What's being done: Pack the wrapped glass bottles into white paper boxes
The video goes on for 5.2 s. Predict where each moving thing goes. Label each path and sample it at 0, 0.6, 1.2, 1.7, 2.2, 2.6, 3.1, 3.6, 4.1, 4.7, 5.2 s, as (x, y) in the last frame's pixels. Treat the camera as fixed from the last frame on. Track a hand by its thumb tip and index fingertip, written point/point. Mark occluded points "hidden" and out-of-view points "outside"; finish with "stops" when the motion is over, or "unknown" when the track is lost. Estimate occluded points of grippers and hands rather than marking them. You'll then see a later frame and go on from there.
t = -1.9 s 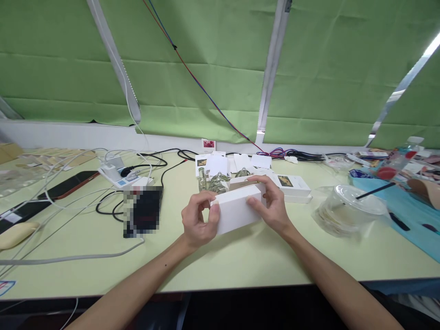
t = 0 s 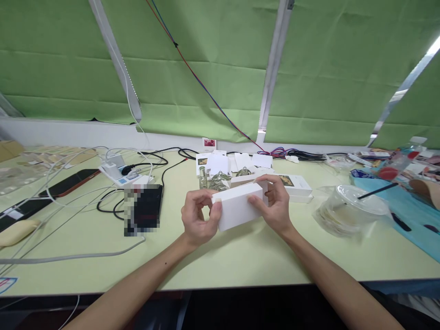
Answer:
right hand: (249, 195)/(257, 183) (249, 193)/(254, 186) (249, 193)/(252, 185) (249, 193)/(251, 184) (256, 189)/(251, 181) (257, 188)/(256, 178) (256, 188)/(258, 178) (256, 189)/(257, 177) (254, 188)/(253, 176) (250, 194)/(247, 175) (245, 198)/(243, 182)

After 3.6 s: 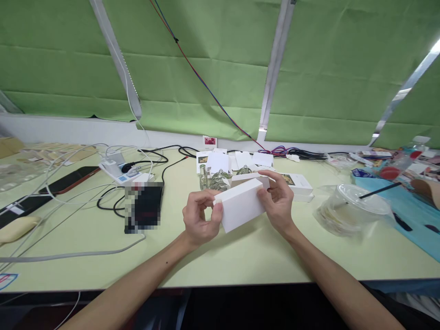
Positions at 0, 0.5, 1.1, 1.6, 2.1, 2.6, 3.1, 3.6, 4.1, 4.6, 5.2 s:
plain white inner box: (240, 204) (241, 205) (241, 208) (242, 208) (242, 206) (242, 207) (253, 201) (270, 162) (251, 164) (251, 165) (250, 170)
white outer box with printed picture: (243, 179) (243, 179) (243, 179) (243, 179) (243, 179) (243, 179) (243, 179) (249, 194) (245, 196) stops
left hand: (219, 203)/(213, 200) (218, 202)/(214, 199) (220, 201)/(216, 196) (222, 199)/(220, 196) (218, 198)/(220, 194) (205, 186)/(223, 179) (225, 193)/(235, 182) (236, 201)/(240, 202) (237, 203)/(237, 205) (236, 205)/(236, 205) (236, 208)/(237, 206)
right hand: (258, 187)/(258, 176) (256, 186)/(255, 174) (252, 193)/(249, 174) (247, 197)/(244, 181) (246, 195)/(244, 184) (246, 196)/(243, 185) (259, 189)/(255, 178) (274, 150)/(274, 146) (245, 157)/(244, 151) (245, 165)/(240, 158) (241, 172)/(237, 167)

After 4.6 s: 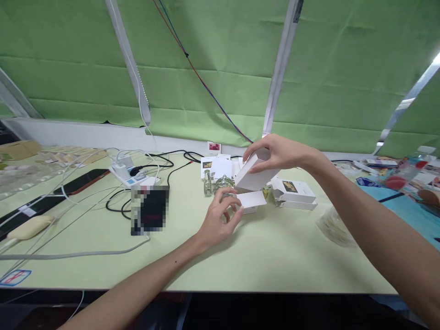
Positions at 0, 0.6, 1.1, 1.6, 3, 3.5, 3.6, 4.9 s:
plain white inner box: (256, 172) (255, 177) (255, 178) (255, 179) (253, 182) (253, 184) stops
right hand: (250, 171)/(246, 165) (246, 178)/(242, 173) (247, 179)/(240, 174) (246, 180)/(239, 174) (242, 191)/(233, 179) (235, 187)/(232, 177) (234, 185)/(232, 177) (248, 179)/(240, 178)

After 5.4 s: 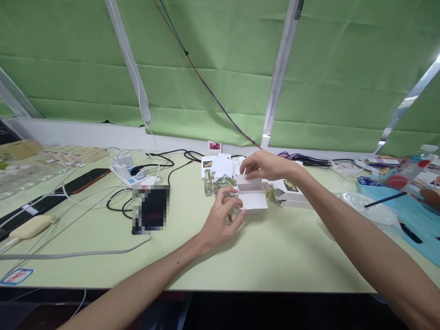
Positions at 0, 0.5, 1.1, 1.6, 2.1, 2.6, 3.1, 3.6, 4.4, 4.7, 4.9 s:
left hand: (243, 211)/(243, 210) (243, 211)/(245, 192) (243, 212)/(247, 192) (243, 212)/(247, 195) (243, 212)/(247, 195) (242, 212)/(247, 195) (241, 211)/(247, 194) (243, 210)/(249, 194) (244, 212)/(252, 195) stops
right hand: (247, 178)/(243, 178) (246, 180)/(244, 180) (248, 180)/(247, 181) (247, 181)/(246, 182) (246, 183)/(245, 183) (246, 184)/(243, 181) (248, 184)/(246, 182) (260, 174)/(258, 175) (262, 175)/(259, 179) stops

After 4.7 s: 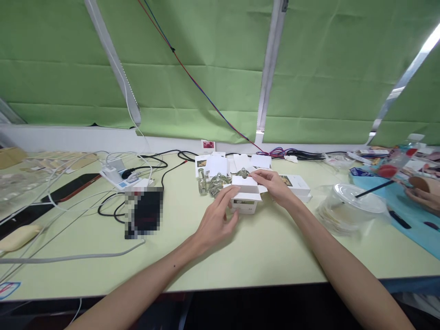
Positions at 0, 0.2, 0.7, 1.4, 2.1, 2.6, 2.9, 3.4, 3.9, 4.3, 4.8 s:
white outer box with printed picture: (245, 200) (246, 200) (246, 200) (245, 200) (244, 199) (245, 199) (245, 199) (243, 199) (235, 188) stops
left hand: (234, 211)/(241, 191) (235, 211)/(243, 192) (236, 208)/(244, 194) (235, 209)/(242, 196) (234, 210)/(240, 194) (234, 211)/(241, 197) (236, 209)/(241, 194) (230, 209)/(237, 204) (223, 196)/(224, 193) (220, 190)/(216, 188) (224, 191)/(222, 189)
right hand: (251, 174)/(248, 178) (250, 175)/(248, 179) (250, 176)/(248, 181) (250, 174)/(246, 181) (249, 176)/(245, 180) (248, 184)/(246, 179) (247, 184)/(247, 180) (249, 177)/(245, 182) (254, 173)/(248, 174) (232, 200)/(236, 171) (227, 202)/(235, 168)

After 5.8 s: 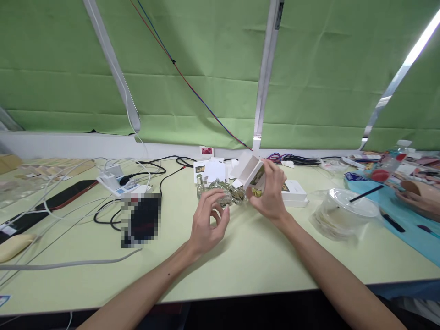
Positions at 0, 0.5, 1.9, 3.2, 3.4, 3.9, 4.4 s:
white outer box with printed picture: (254, 174) (280, 170) (283, 182) stops
white paper leaflet: (215, 171) (215, 171) (215, 171) (204, 167) (204, 167) (204, 166) (211, 158)
left hand: (226, 208)/(227, 197) (230, 209)/(233, 203) (234, 216)/(237, 216) (230, 224)/(234, 225) stops
right hand: (253, 186)/(263, 157) (279, 178)/(274, 158) (270, 190)/(264, 168) (203, 182)/(210, 163) (203, 182)/(212, 163) (205, 182)/(215, 161) (210, 166)/(221, 151)

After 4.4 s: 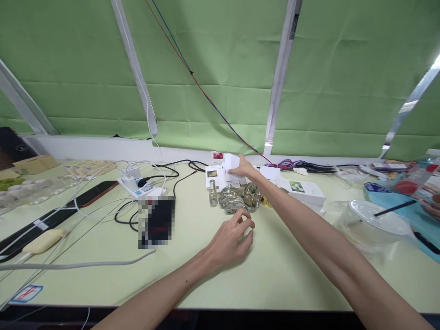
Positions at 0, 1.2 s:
white paper leaflet: (232, 165) (252, 189)
left hand: (250, 232)/(253, 232) (247, 212)/(246, 214)
right hand: (228, 172)/(237, 157) (261, 200)/(256, 181)

